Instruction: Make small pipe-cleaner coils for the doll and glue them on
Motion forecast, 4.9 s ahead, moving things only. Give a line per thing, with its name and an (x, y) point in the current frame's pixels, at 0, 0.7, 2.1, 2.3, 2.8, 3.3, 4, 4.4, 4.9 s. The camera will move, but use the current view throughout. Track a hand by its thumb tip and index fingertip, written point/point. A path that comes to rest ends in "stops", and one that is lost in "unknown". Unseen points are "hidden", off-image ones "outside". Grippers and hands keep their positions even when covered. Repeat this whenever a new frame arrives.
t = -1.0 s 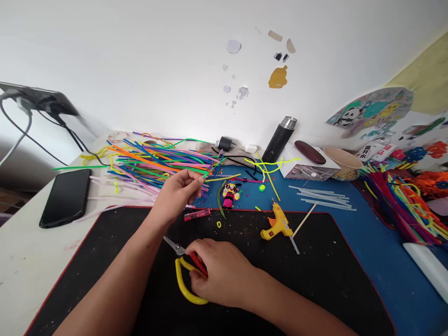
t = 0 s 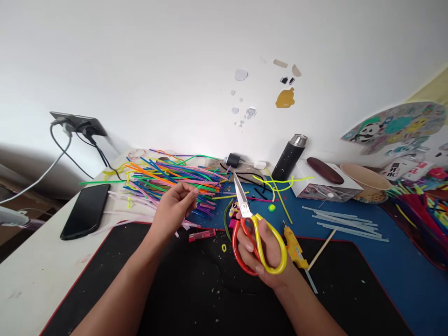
scissors with red and yellow handles: (252, 229) (242, 229) (236, 241) (236, 239) (232, 242) (212, 265) (191, 294) stops
short green pipe-cleaner piece: (201, 190) (203, 189) (218, 205) (218, 204) (216, 208) hidden hidden hidden hidden
left hand: (202, 188)/(195, 194) (203, 189)/(197, 193) (215, 209)/(214, 213) (214, 208)/(213, 212) (212, 211)/(211, 215) (188, 186)/(188, 188) (197, 192)/(199, 188) (199, 193)/(201, 192) (201, 195)/(205, 193)
right hand: (258, 218)/(235, 224) (242, 217)/(226, 221) (216, 232)/(218, 235) (215, 233)/(220, 236) (216, 228)/(220, 242) (195, 274)/(206, 265) (219, 221)/(221, 225) (222, 203)/(226, 202) (225, 202)/(226, 201)

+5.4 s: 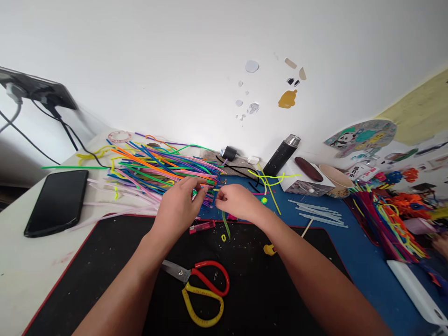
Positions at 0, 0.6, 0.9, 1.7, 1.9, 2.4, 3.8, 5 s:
short green pipe-cleaner piece: (216, 190) (221, 206) (228, 202) (233, 205) (240, 202) (216, 233) (240, 203) (237, 203)
small yellow pipe-cleaner ring: (223, 237) (223, 237) (223, 237) (223, 237) (223, 237) hidden hidden (227, 203)
left hand: (206, 187)/(207, 185) (226, 203)/(222, 204) (212, 185)/(204, 188) (234, 211)/(227, 212) (228, 225)/(226, 223) (225, 205)/(228, 205) (225, 235)/(226, 236) (231, 200)/(220, 198)
right hand: (218, 201)/(219, 206) (216, 211)/(222, 217) (223, 206)/(224, 213) (237, 208)/(236, 214) (245, 208)/(242, 214) (221, 241)/(225, 244) (244, 207)/(240, 216) (241, 208)/(237, 217)

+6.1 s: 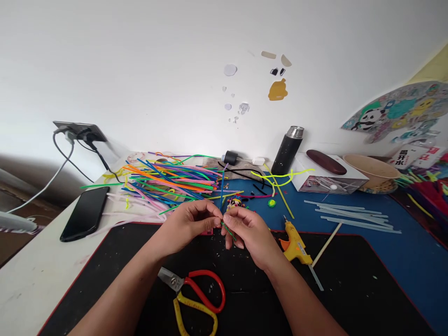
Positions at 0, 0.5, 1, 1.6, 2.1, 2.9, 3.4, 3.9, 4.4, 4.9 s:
short green pipe-cleaner piece: (228, 229) (222, 221) (216, 215) (219, 213) (221, 215) (223, 212) (222, 212) stops
left hand: (224, 220)/(223, 222) (223, 220)/(221, 222) (210, 205)/(206, 205) (221, 213)/(216, 211) (223, 216)/(217, 210) (223, 216)/(218, 209) (222, 216)/(220, 210) (221, 217)/(221, 210) stops
right hand: (222, 214)/(223, 223) (220, 216)/(223, 225) (213, 227)/(220, 235) (223, 213)/(219, 218) (224, 214)/(223, 216) (226, 211)/(225, 218) (227, 213)/(224, 217) (226, 215)/(222, 219) stops

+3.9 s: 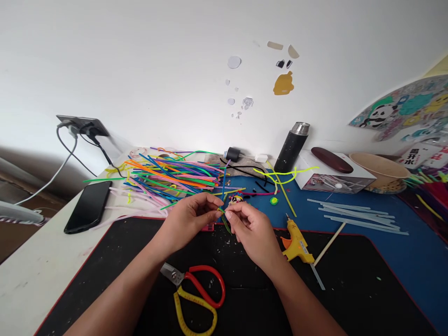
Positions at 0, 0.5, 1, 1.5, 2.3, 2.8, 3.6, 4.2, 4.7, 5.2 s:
left hand: (222, 214)/(222, 207) (221, 212)/(222, 208) (221, 212)/(222, 210) (221, 211)/(222, 210) (222, 210)/(221, 213) (228, 208)/(224, 212) (225, 202)/(222, 204) (230, 204)/(224, 208) (225, 202)/(220, 203) (224, 202)/(221, 204)
right hand: (227, 212)/(223, 216) (227, 211)/(223, 217) (227, 211)/(223, 218) (227, 212)/(223, 219) (226, 216)/(221, 216) (230, 214)/(225, 218) (224, 214)/(219, 203) (221, 215)/(216, 201) (230, 207)/(221, 204) (226, 209)/(222, 207)

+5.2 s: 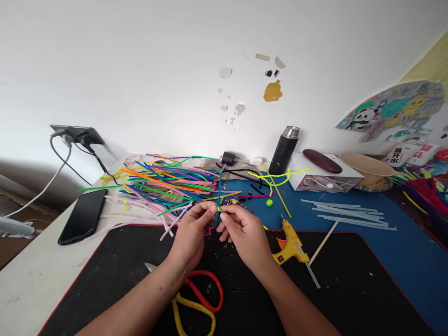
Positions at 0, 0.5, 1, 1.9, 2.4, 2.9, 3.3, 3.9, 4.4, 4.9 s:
short green pipe-cleaner piece: (219, 208) (221, 209) (224, 210) (222, 220) (220, 222) (218, 222) (219, 222) (221, 219) (222, 220) (227, 218)
small yellow pipe-cleaner ring: (218, 209) (221, 211) (223, 212) (221, 221) (220, 225) (217, 225) (218, 224) (221, 222) (221, 221) (220, 248)
left hand: (220, 206)/(216, 208) (222, 207)/(219, 211) (224, 209)/(222, 214) (223, 221)/(218, 222) (220, 225)/(215, 228) (218, 227)/(213, 231) (218, 226)/(213, 230) (225, 223)/(216, 222) stops
right hand: (221, 213)/(218, 210) (222, 213)/(219, 215) (226, 212)/(223, 216) (225, 220)/(222, 225) (224, 223)/(221, 229) (223, 222)/(217, 227) (224, 221)/(219, 227) (225, 218)/(220, 226) (226, 217)/(220, 225) (224, 221)/(220, 225)

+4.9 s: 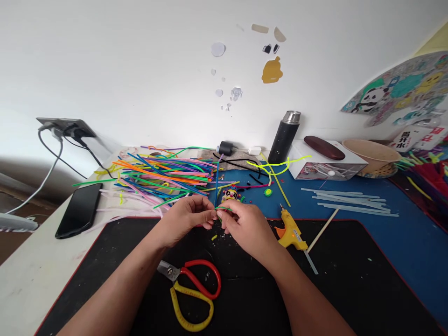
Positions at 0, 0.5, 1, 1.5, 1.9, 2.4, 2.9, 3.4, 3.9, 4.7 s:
short green pipe-cleaner piece: (223, 209) (218, 209) (217, 209) (219, 202) (219, 202) (219, 200) (221, 199) (216, 204) stops
small yellow pipe-cleaner ring: (214, 237) (214, 237) (214, 237) (214, 237) (214, 237) (214, 237) (214, 237) (213, 219) (211, 201) (215, 206)
left hand: (222, 214)/(214, 215) (220, 213)/(214, 216) (219, 212)/(214, 214) (220, 203)/(216, 209) (221, 202)/(216, 207) (220, 201)/(215, 207) (222, 222)/(217, 223) (216, 241)/(215, 240) (217, 204)/(209, 201) (222, 208)/(214, 205)
right hand: (221, 212)/(217, 216) (223, 206)/(218, 214) (221, 206)/(216, 214) (223, 202)/(218, 210) (222, 204)/(215, 208) (225, 203)/(220, 205) (225, 200)/(224, 205) (221, 205)/(218, 207) (219, 203)/(220, 209) (217, 202)/(220, 208)

